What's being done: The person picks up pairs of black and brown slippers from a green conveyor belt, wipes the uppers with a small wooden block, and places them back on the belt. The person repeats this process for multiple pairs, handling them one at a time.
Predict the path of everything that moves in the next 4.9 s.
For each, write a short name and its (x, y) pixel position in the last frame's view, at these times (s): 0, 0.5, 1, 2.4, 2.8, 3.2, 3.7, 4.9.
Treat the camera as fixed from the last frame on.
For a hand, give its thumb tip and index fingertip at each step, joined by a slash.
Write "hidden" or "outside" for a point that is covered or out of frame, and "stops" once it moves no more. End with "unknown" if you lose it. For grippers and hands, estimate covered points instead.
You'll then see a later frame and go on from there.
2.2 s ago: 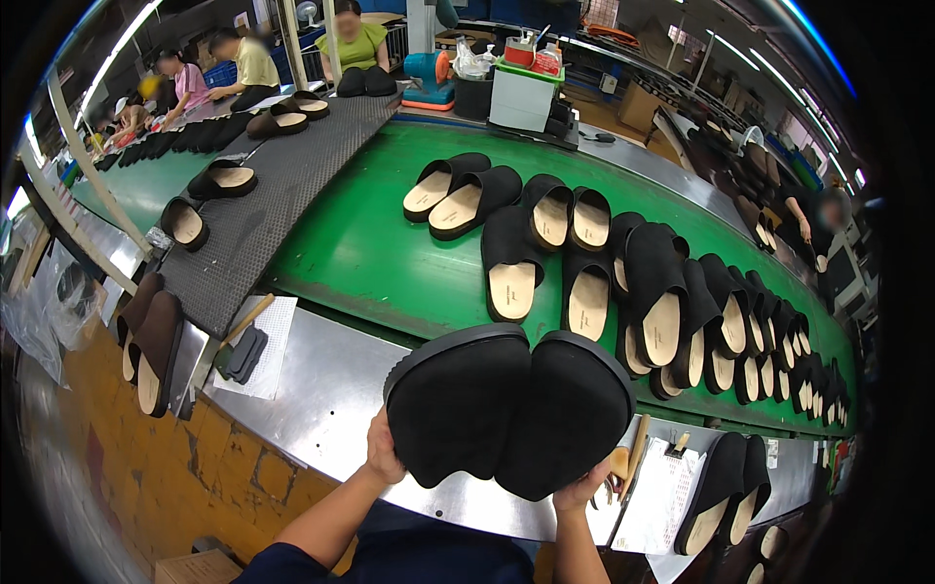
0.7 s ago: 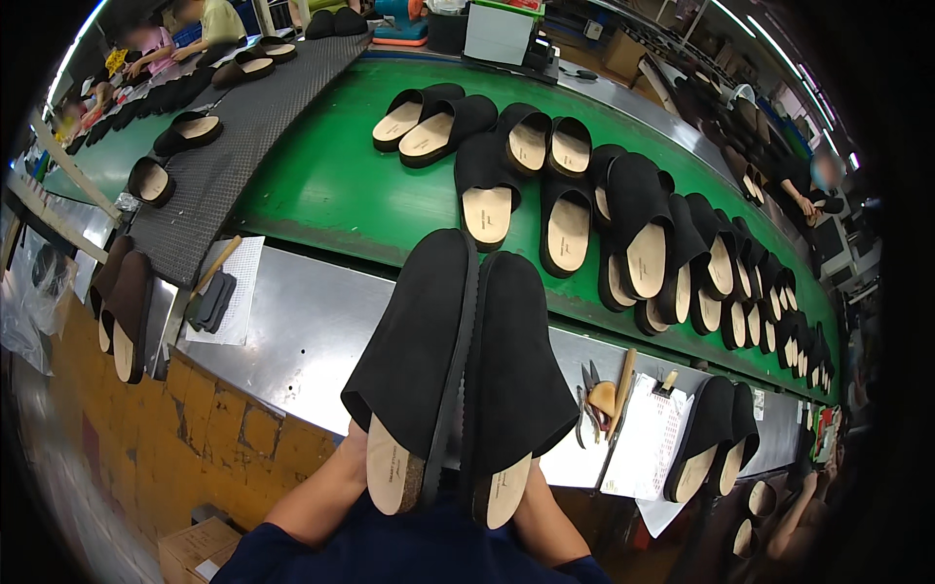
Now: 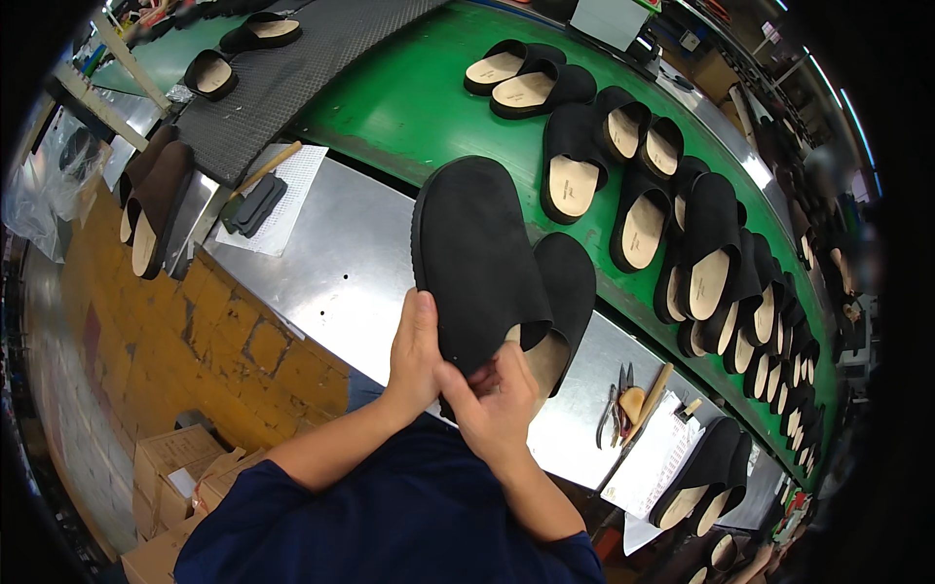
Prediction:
black slipper with tan insole: (475, 266) (469, 300) (451, 305) (328, 14) stops
black slipper with tan insole: (510, 63) (510, 63) (510, 63) (510, 63) (520, 59) (515, 60) (487, 44) (449, 286)
black slipper with tan insole: (542, 89) (542, 89) (542, 89) (542, 89) (544, 94) (537, 93) (535, 69) (528, 317)
left hand: (416, 293)/(451, 297) (411, 278)/(448, 276) (408, 301)/(408, 273) (467, 95)/(460, 86) (518, 73)/(510, 74) (495, 79)/(483, 73) (491, 61)/(480, 72) (421, 303)/(445, 292)
right hand: (454, 369)/(468, 347) (564, 389)/(565, 384) (619, 381)/(627, 367) (533, 371)/(536, 361) (532, 366)/(537, 356) (527, 358)/(533, 348) (531, 370)/(533, 358) (556, 319)/(539, 304)

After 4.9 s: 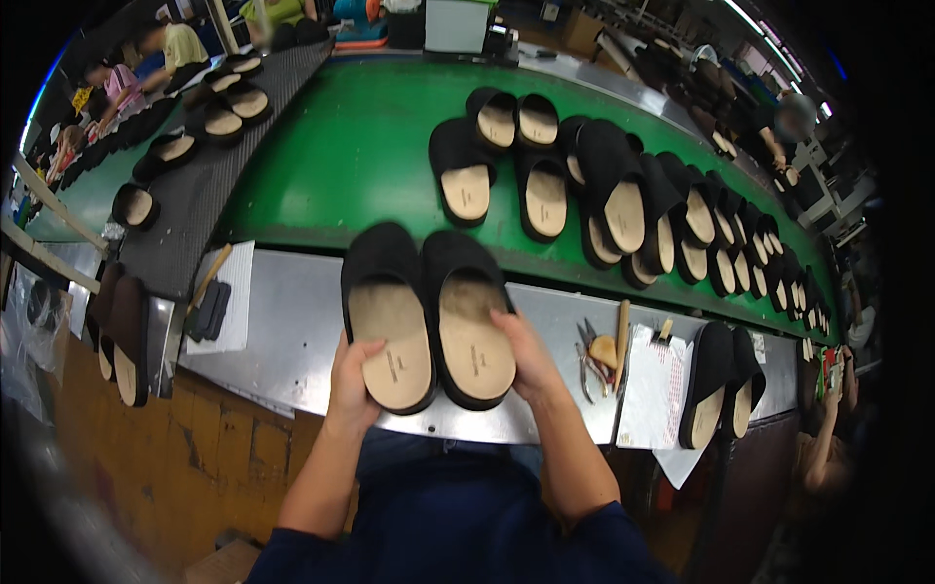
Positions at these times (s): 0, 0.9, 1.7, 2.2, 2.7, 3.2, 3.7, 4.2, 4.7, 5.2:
black slipper with tan insole: (387, 317) (386, 315) (423, 330) (418, 332) (396, 309) (421, 290) (371, 302) (347, 283) (381, 293) (408, 239)
black slipper with tan insole: (467, 317) (509, 314) (512, 326) (521, 333) (532, 311) (531, 287) (499, 325) (505, 336) stops
left hand: (372, 342)/(391, 326) (300, 322)/(374, 305) (376, 312)/(412, 301) (378, 324)/(417, 310) (316, 325)/(360, 303) (360, 342)/(379, 306) (311, 349)/(326, 318) (256, 308)/(291, 265) (267, 271)/(266, 224) (421, 232)/(383, 172)
right hand: (493, 309)/(476, 303) (570, 329)/(529, 295) (564, 325)/(527, 309) (525, 350)/(506, 324) (581, 328)/(546, 319) (582, 333)/(556, 304) (543, 324)/(527, 327) (594, 364)/(604, 352) (615, 363)/(622, 359) (594, 355)/(599, 346)

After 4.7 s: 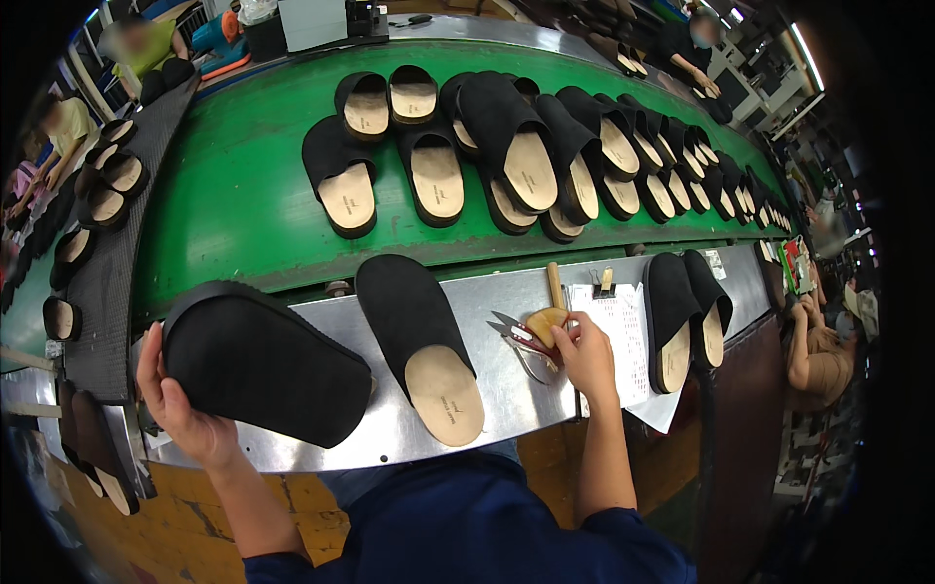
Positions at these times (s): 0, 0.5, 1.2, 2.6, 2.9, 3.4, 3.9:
black slipper with tan insole: (266, 365) (334, 293) (368, 336) (302, 329) (330, 371) (408, 360) (385, 280)
black slipper with tan insole: (419, 347) (419, 347) (419, 347) (419, 347) (419, 347) (419, 304) (374, 202)
red-handled thread snips: (522, 336) (523, 328) (442, 325) (518, 310) (521, 321) stops
left hand: (161, 381)/(149, 326) (274, 295)/(222, 240) (266, 342)/(250, 307) (216, 378)/(217, 329) (256, 365)/(289, 346) (306, 367)/(338, 356) (328, 241)/(323, 231)
right hand: (558, 332)/(566, 325) (533, 331)/(536, 319) (451, 344)/(439, 272) (514, 297)/(514, 273) (542, 340)/(540, 324) (433, 363)/(422, 354) (391, 249)/(373, 241)

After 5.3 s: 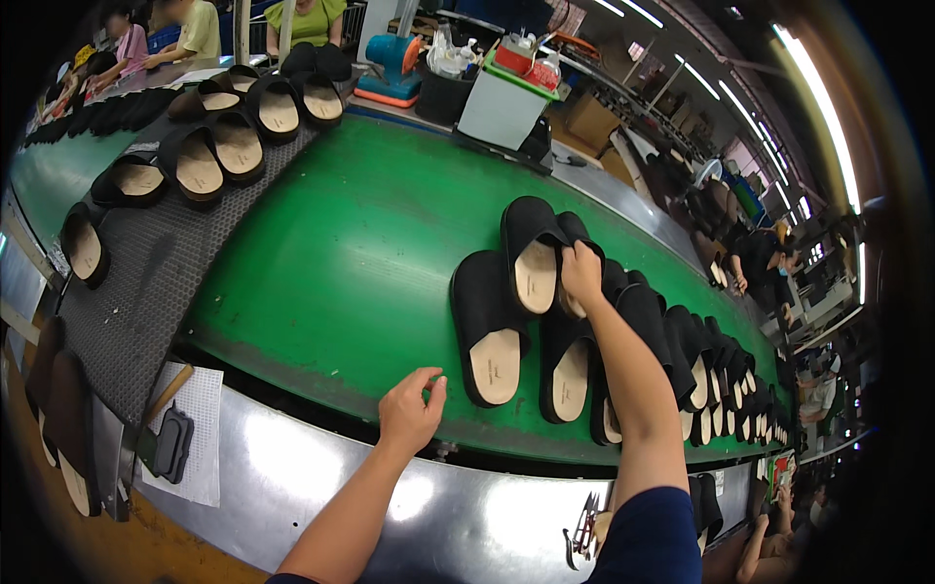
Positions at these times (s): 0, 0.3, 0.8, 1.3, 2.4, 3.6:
black slipper with tan insole: (532, 254) (552, 363) (434, 528) (437, 510) (457, 573) (470, 567)
black slipper with tan insole: (580, 255) (635, 336) (529, 550) stops
small tan wiping block: (603, 527) (603, 527) (603, 527) (613, 513) (538, 578) (542, 561)
left hand: (442, 380)/(437, 372) (431, 359)/(427, 351) (349, 527)/(361, 517) (395, 516)/(407, 512) outside outside/(441, 560)
right hand: (568, 248)/(572, 257) (609, 381)/(607, 378) (579, 540)/(581, 533) (615, 514)/(617, 512) outside/(531, 577) (538, 568)/(567, 532)

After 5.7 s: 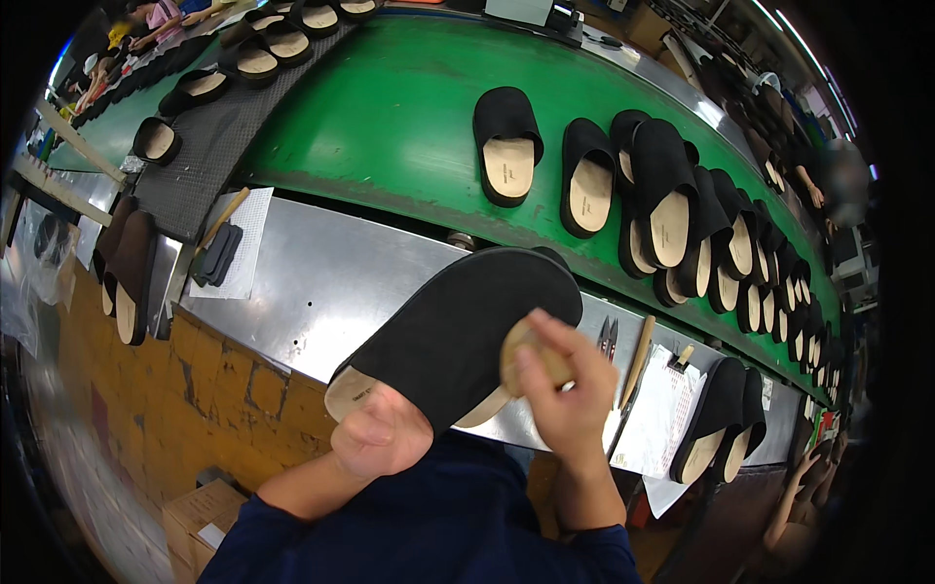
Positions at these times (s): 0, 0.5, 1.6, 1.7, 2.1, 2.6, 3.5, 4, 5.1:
black slipper with tan insole: (453, 336) (450, 342) (428, 347) (426, 346) (416, 339) (432, 344) (411, 302) (426, 261) (441, 277)
black slipper with tan insole: (511, 350) (511, 350) (511, 350) (511, 350) (511, 350) (511, 350) (511, 350) (502, 314) (547, 320)
small tan wiping block: (532, 359) (526, 362) (491, 349) (471, 382) (469, 352) (572, 281) (598, 387) stops
left hand: (375, 428)/(430, 323) (430, 488)/(467, 346) (428, 472)/(478, 353) (422, 465)/(474, 350) (424, 441)/(475, 347) (446, 422)/(485, 369) (327, 294)/(407, 266) (346, 301)/(396, 307) (402, 311)/(435, 275)
right hand: (517, 354)/(531, 317) (517, 354)/(525, 315) (479, 354)/(473, 322) (474, 364)/(465, 334) (472, 348)/(457, 325) (578, 264)/(608, 231) (552, 352)/(562, 330) (525, 363)/(559, 332) (563, 330)/(542, 307)

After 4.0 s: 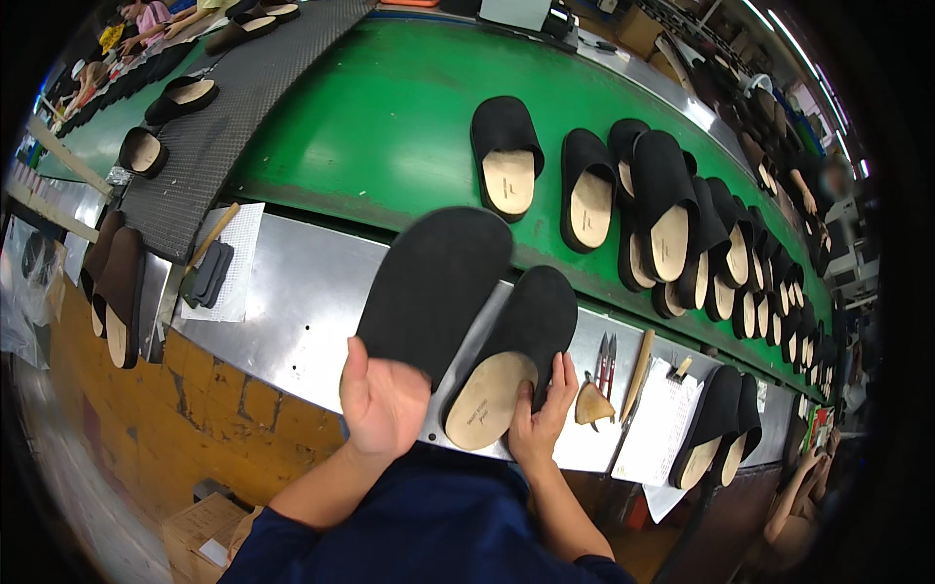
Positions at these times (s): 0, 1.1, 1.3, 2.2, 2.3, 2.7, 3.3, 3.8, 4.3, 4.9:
black slipper with tan insole: (431, 299) (444, 311) (442, 311) (421, 329) (423, 330) (423, 329) (439, 319) (405, 338) (394, 310) (401, 289)
black slipper with tan insole: (511, 356) (549, 326) (553, 322) (519, 341) (522, 343) (528, 341) (540, 328) (524, 352) (545, 325) (514, 333)
left hand: (348, 342)/(402, 349) (405, 347)/(437, 308) (398, 354)/(429, 305) (363, 313)/(417, 308) (363, 313)/(414, 307) (363, 310)/(415, 306) (380, 302)/(421, 290) (356, 312)/(406, 295) (306, 331)/(347, 301) (321, 305)/(353, 301)
right hand: (526, 387)/(559, 356) (566, 359)/(544, 334) (579, 357)/(547, 334) (576, 334)/(532, 315) (580, 337)/(535, 317) (586, 339)/(551, 313) (590, 331)/(550, 311) (558, 351)/(523, 335) (607, 357)/(572, 335) (569, 336)/(531, 321)

